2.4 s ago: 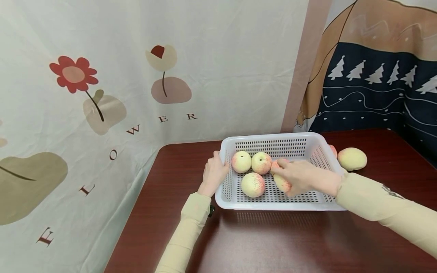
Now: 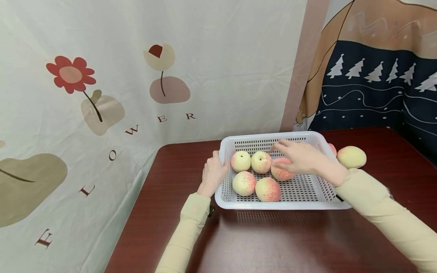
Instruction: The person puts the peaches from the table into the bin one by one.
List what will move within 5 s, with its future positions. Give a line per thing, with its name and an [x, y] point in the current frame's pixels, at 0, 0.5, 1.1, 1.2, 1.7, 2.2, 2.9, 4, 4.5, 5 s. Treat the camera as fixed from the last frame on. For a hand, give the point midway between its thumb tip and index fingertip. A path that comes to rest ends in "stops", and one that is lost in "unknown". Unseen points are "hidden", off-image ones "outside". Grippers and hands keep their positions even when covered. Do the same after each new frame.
large yellow peach: [352, 157] [352, 157] [352, 157] [350, 158] [349, 157] [349, 157] [349, 151] [320, 142] [304, 156] [297, 174]
right hand: [267, 158] [312, 130] [344, 138] [344, 141] [339, 149] [339, 149] [340, 143] [306, 137] [290, 154] [281, 170]

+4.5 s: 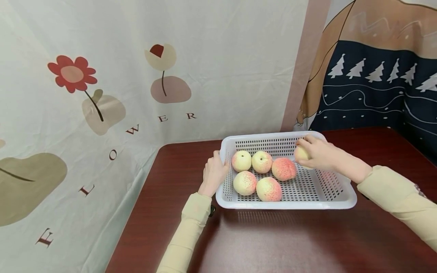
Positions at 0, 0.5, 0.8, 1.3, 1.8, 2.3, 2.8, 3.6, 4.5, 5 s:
large yellow peach: [305, 155] [298, 174] [298, 182] [294, 189] stops
right hand: [291, 154] [282, 170] [281, 179] [278, 190] [278, 191] [278, 191] [282, 179] [323, 154] unknown

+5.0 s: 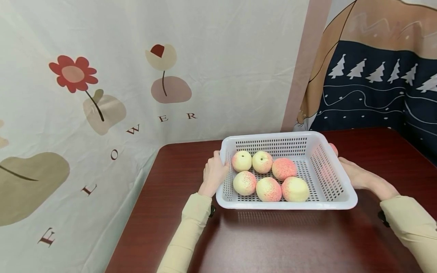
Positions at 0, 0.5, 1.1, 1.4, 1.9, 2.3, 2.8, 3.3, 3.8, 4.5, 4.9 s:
large red-blushed peach: [346, 172] [345, 170] [351, 157] [351, 151] [333, 156] [322, 167] [318, 179] [316, 187] stops

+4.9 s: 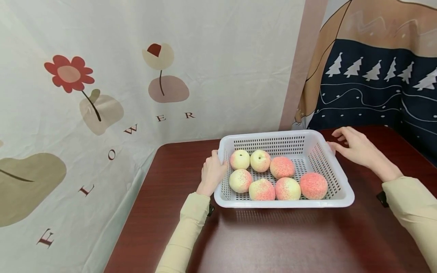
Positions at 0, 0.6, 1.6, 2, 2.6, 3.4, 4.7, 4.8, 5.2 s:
red peach: [331, 148] [331, 148] [330, 145] [329, 144] [333, 141] [322, 131] [304, 155] stops

